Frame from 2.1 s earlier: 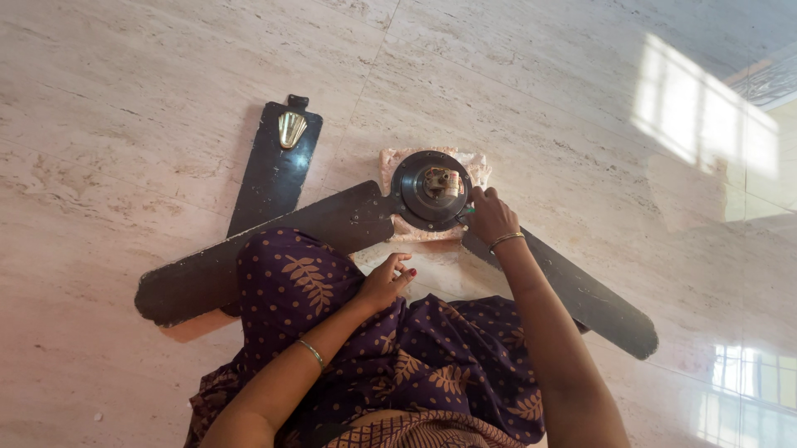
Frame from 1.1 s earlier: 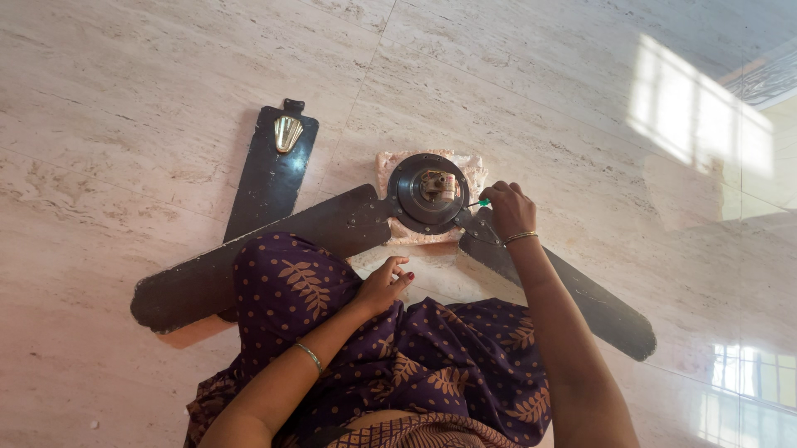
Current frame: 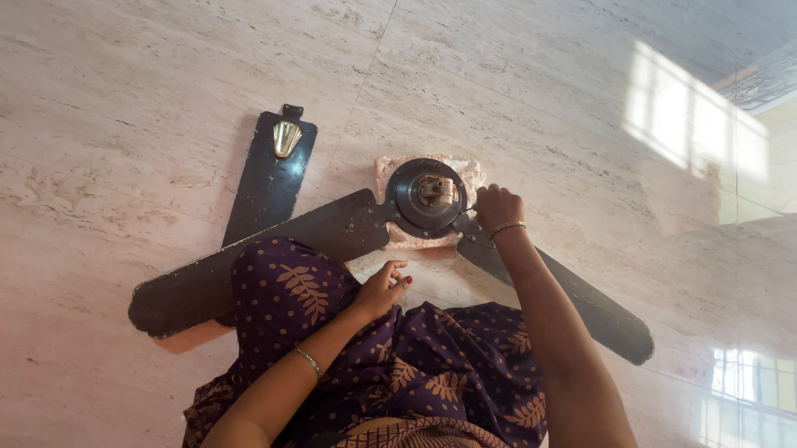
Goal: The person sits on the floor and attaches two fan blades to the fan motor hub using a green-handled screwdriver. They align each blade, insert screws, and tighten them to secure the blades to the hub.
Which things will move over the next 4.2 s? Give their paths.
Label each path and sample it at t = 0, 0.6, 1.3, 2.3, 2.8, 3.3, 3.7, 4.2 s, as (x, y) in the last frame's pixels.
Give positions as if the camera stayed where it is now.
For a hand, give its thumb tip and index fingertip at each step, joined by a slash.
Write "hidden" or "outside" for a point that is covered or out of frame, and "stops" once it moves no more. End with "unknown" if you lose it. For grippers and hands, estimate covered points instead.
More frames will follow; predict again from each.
right hand: (474, 207)/(485, 201) (472, 217)/(485, 199) (500, 200)/(494, 201) (469, 209)/(482, 214) (485, 200)/(481, 199) (487, 202)/(483, 204) (470, 216)/(479, 200) (478, 200)/(478, 201)

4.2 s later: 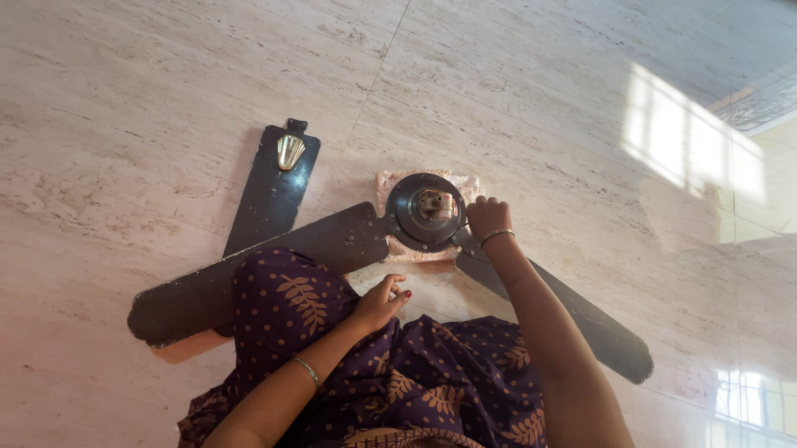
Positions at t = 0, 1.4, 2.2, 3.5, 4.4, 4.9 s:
green-handled screwdriver: (466, 225) (479, 231) (469, 233) (460, 238) (468, 247) (433, 301)
right hand: (477, 215)/(477, 215) (475, 234)/(480, 230) (466, 231)/(476, 234) (468, 223)/(468, 221) (466, 250)/(477, 250) (440, 303)/(442, 295)

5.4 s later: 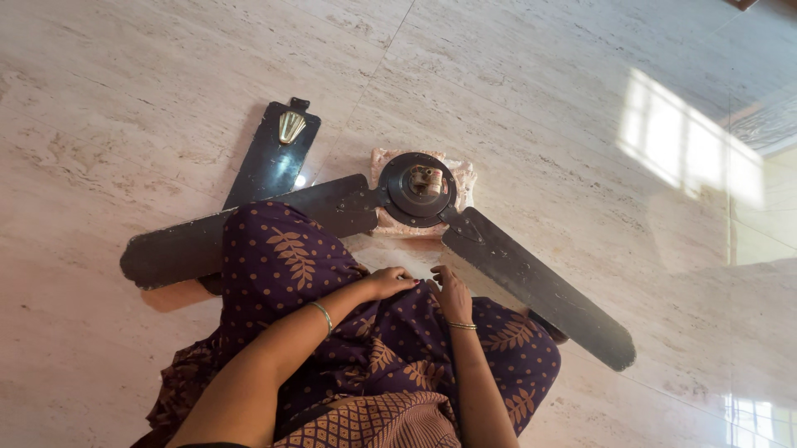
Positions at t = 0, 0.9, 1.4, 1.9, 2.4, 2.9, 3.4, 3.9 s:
dark fan blade with gold ornament: (264, 178) (264, 178) (264, 178) (264, 178) (264, 178) (264, 178) (277, 191) (269, 183)
left hand: (411, 288)/(407, 282) (362, 197)/(344, 164) (385, 217)/(375, 212) (387, 208)/(384, 200) (302, 340)/(307, 303) (315, 327)/(322, 288) (265, 173)/(244, 173) (256, 172)/(251, 165)
right hand: (429, 281)/(435, 271) (494, 325)/(505, 317) (472, 376)/(532, 380) (475, 364)/(534, 363) (496, 323)/(511, 327) (484, 320)/(500, 331) (499, 316)/(510, 306) (496, 332)/(506, 322)

